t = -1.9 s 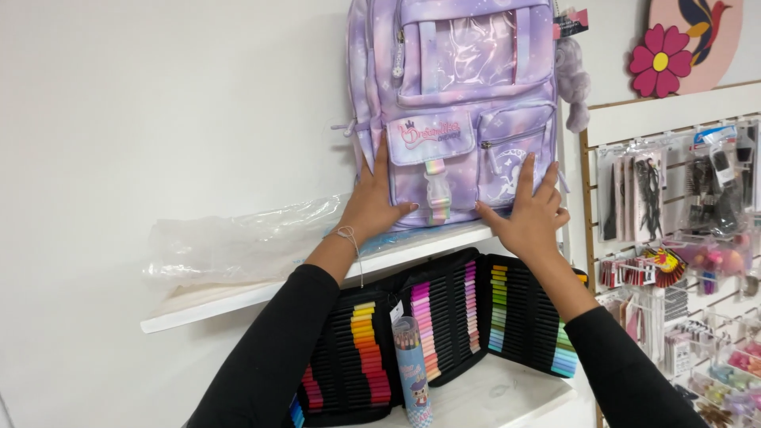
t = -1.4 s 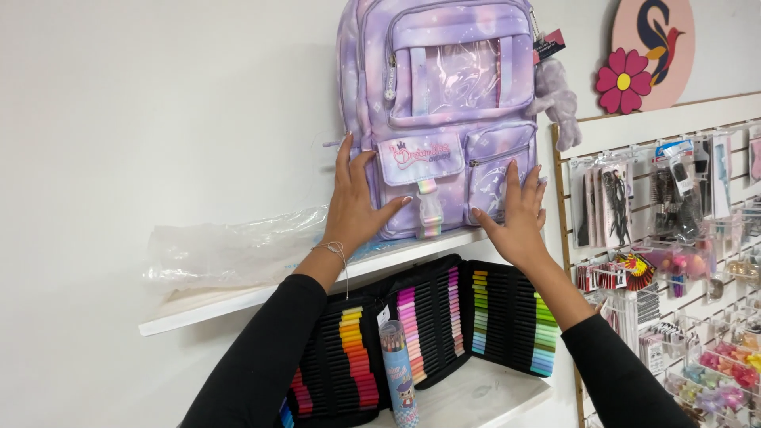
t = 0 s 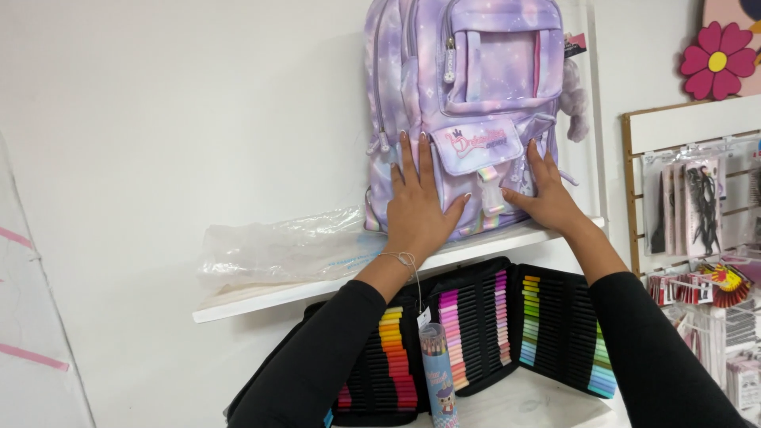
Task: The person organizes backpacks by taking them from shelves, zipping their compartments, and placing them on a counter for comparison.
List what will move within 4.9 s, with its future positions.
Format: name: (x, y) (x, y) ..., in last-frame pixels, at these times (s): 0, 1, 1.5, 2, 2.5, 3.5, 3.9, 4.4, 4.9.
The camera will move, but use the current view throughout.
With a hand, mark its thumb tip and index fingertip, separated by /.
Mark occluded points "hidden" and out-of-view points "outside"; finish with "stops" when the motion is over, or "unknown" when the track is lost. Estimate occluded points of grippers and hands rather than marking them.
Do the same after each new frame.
purple tie-dye backpack: (466, 113) (495, 108) (489, 108) (515, 109) (541, 100) (498, 103) (534, 105) (567, 113) (547, 99)
left hand: (468, 198)/(421, 135) (401, 171)/(362, 146) (447, 187)/(409, 174) (450, 188)/(407, 171) (470, 179)/(424, 157) (433, 172)/(398, 149) (444, 172)/(406, 138) (439, 174)/(403, 141) (439, 136)/(432, 98)
right hand: (500, 190)/(530, 142) (475, 188)/(530, 114) (495, 174)/(537, 110) (508, 186)/(588, 106) (489, 191)/(575, 98) (455, 187)/(464, 133) (478, 213)/(515, 142) (617, 193)/(683, 154) (538, 127)/(625, 51)

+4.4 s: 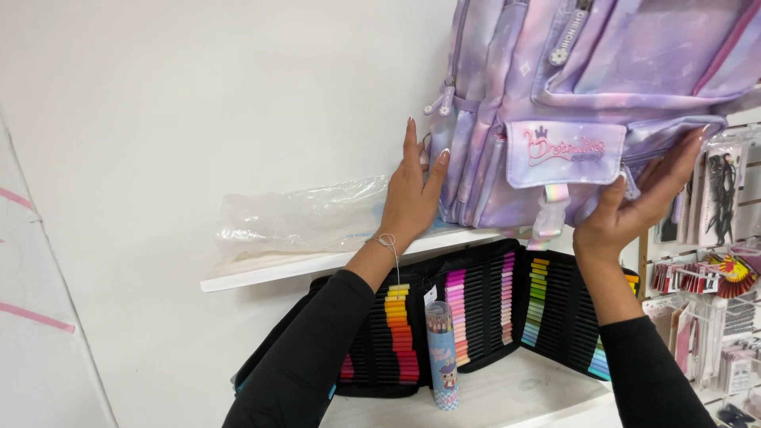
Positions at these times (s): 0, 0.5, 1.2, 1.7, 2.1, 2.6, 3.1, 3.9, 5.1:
purple tie-dye backpack: (583, 95) (564, 79) (502, 81) (499, 92) (502, 90) (501, 96) (491, 97) (507, 96) (499, 95)
left hand: (446, 155)/(410, 118) (448, 114)/(443, 73) (407, 126)/(409, 148) (412, 140)/(414, 162) (450, 133)/(432, 77) (451, 74)/(440, 77) (469, 88)/(471, 52) (483, 112)/(480, 65) (432, 129)/(413, 101)
right hand: (627, 181)/(699, 143) (552, 108)/(651, 30) (499, 117)/(526, 60) (494, 137)/(529, 81) (501, 162)/(526, 111) (479, 127)/(512, 69) (484, 115)/(505, 75) (523, 162)/(541, 115) (499, 165)/(533, 108)

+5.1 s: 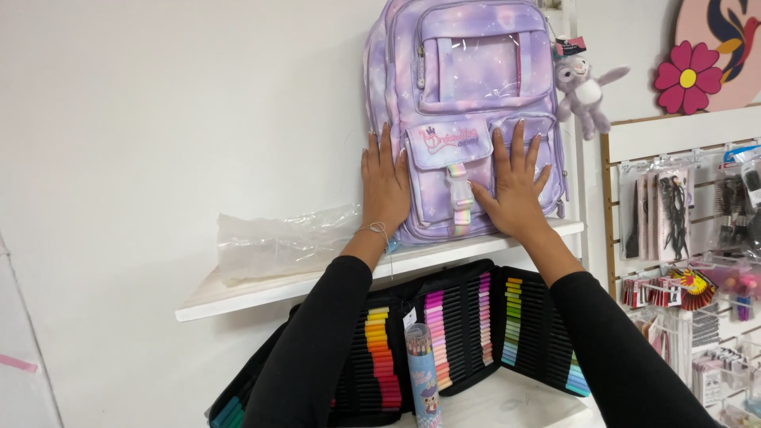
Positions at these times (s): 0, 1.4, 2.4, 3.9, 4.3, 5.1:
purple tie-dye backpack: (464, 119) (485, 124) (476, 102) (476, 125) (478, 115) (473, 117)
left hand: (404, 150)/(386, 125) (395, 242)/(372, 232) (432, 187)/(406, 172) (438, 205)/(420, 170) (423, 162)/(411, 131) (437, 157)/(374, 86)
right hand: (468, 183)/(495, 131) (488, 200)/(525, 150) (485, 161)/(525, 101) (484, 222)/(510, 156) (487, 177)/(538, 122) (581, 144)/(600, 98)

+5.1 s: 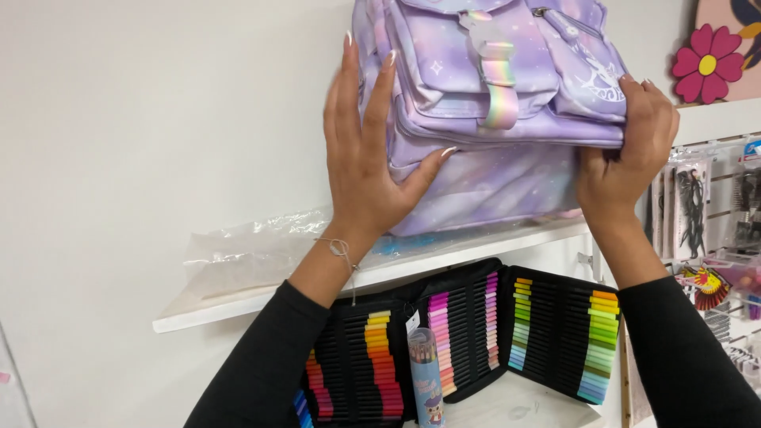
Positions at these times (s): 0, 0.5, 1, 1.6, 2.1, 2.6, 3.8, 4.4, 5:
purple tie-dye backpack: (490, 101) (479, 119) (476, 116) (461, 126) (454, 126) (457, 120) (485, 121) stops
left hand: (452, 143)/(390, 66) (459, 123)/(468, 105) (436, 139)/(437, 116) (426, 178)/(446, 137) (424, 178)/(446, 142) (436, 171)/(435, 124) (430, 294)/(435, 245) (355, 386)/(344, 328) outside
right hand: (599, 131)/(622, 82) (590, 182)/(594, 137) (536, 195)/(500, 120) (508, 232)/(484, 162) (474, 213)/(479, 164) (482, 216)/(512, 159) (442, 293)/(446, 245) (395, 360)/(414, 294) outside

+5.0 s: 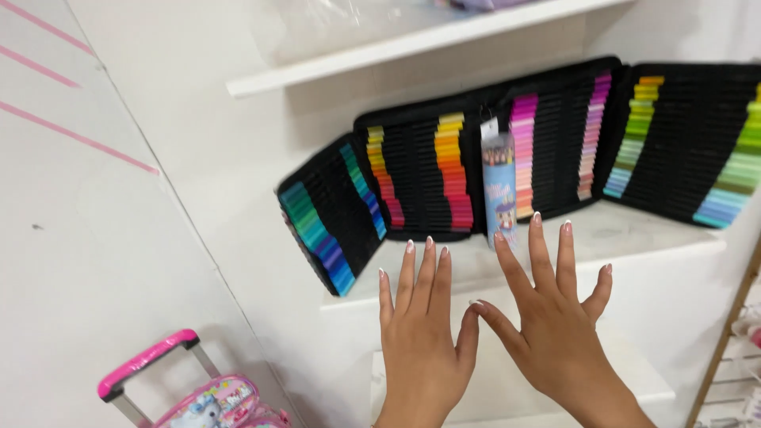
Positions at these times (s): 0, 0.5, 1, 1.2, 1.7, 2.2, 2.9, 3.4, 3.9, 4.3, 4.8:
left hand: (472, 305)/(448, 253) outside outside unknown
right hand: (479, 303)/(496, 238) outside outside unknown

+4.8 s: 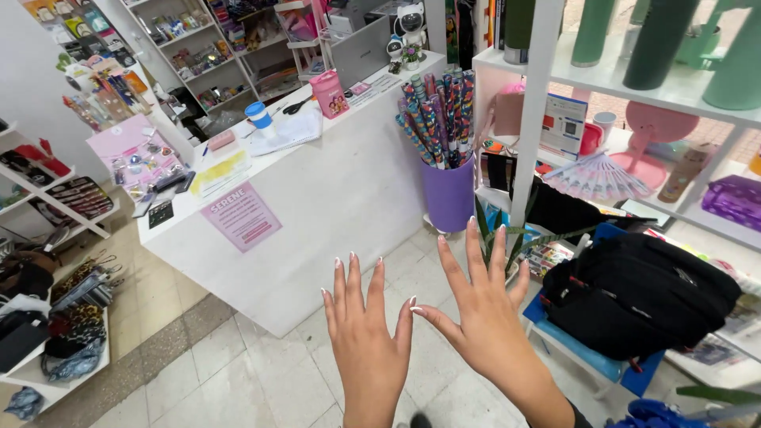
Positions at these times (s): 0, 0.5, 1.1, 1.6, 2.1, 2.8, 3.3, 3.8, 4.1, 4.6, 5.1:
left hand: (411, 299)/(382, 262) (400, 129)/(387, 101) outside outside outside outside outside outside outside outside outside
right hand: (416, 308)/(438, 238) (404, 140)/(426, 96) (428, 10)/outside outside outside outside outside outside outside outside outside

